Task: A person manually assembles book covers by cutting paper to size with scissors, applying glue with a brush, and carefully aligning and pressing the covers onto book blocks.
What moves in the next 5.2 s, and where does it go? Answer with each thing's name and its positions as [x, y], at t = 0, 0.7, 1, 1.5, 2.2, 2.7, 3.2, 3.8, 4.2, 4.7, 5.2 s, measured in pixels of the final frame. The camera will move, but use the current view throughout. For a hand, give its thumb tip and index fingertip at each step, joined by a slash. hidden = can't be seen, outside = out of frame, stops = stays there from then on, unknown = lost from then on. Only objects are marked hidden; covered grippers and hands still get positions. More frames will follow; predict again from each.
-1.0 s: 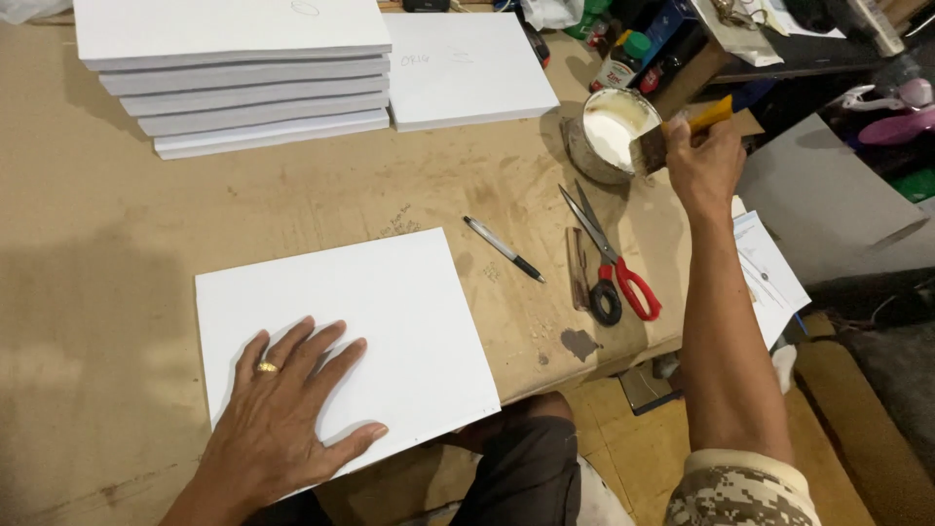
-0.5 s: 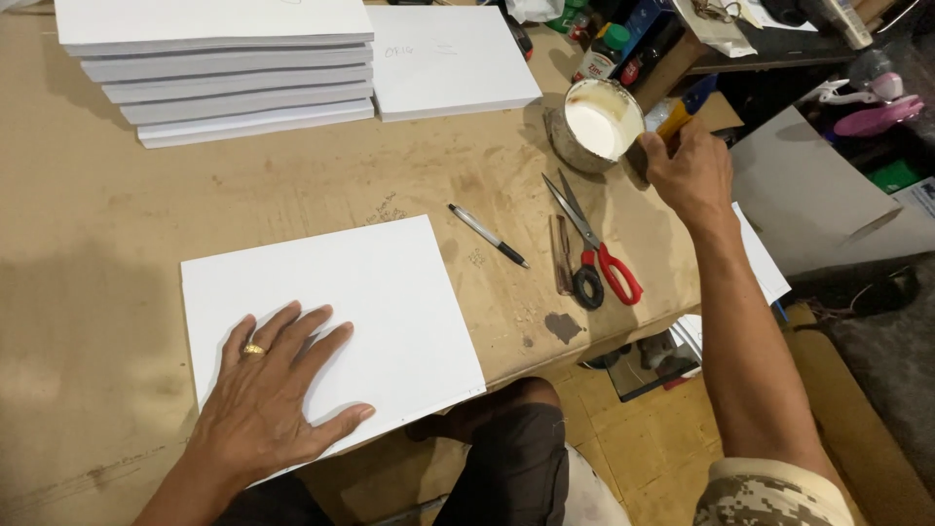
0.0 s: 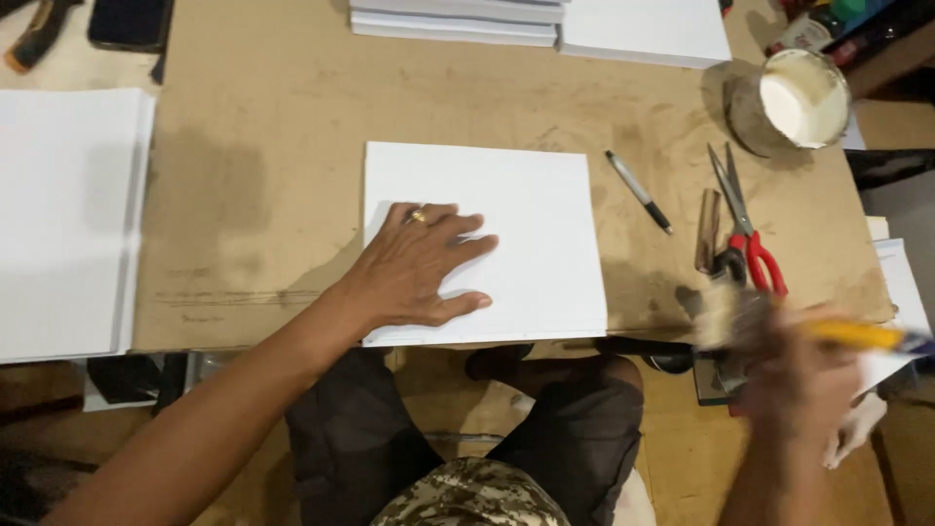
paintbrush with yellow and blue handle: [833, 332] [688, 355] [534, 380] [709, 387] [455, 426] [387, 414] [418, 446] [641, 374] [719, 391] [852, 178] [841, 182]
left hand: [485, 303]/[493, 245] [478, 304]/[486, 242] [475, 291]/[488, 244] [474, 295]/[486, 244] [471, 275]/[475, 239] stops
right hand: [789, 303]/[789, 327] [646, 345]/[665, 341] [508, 375]/[523, 358] [659, 361]/[681, 359] [444, 407]/[452, 376] [383, 401]/[388, 377] [395, 417]/[413, 392] [598, 364]/[606, 356] [675, 369]/[690, 361] [864, 177]/[835, 185] [628, 247]/[613, 228]

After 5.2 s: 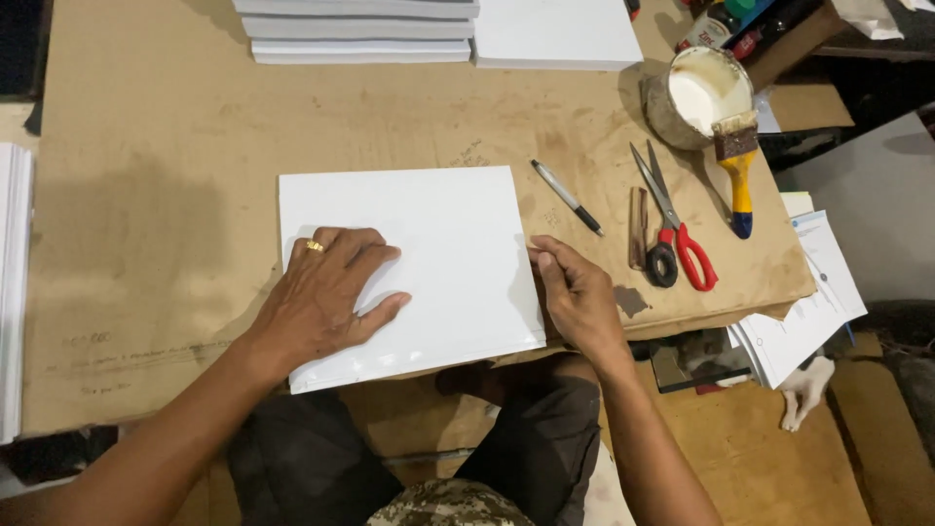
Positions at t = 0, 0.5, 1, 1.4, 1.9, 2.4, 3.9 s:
paintbrush with yellow and blue handle: [738, 172] [738, 172] [738, 172] [738, 172] [741, 172] hidden [242, 471]
left hand: [399, 301]/[392, 258] [398, 299]/[391, 258] [403, 309]/[392, 259] [407, 320]/[391, 258] [412, 322]/[399, 256] [408, 316]/[403, 255] [420, 319]/[401, 259]
right hand: [549, 255]/[535, 237] [528, 259]/[543, 228] [519, 262]/[535, 244] [520, 263]/[536, 246] [765, 168]/[712, 180] [615, 246]/[621, 275] [284, 456]/[285, 427]

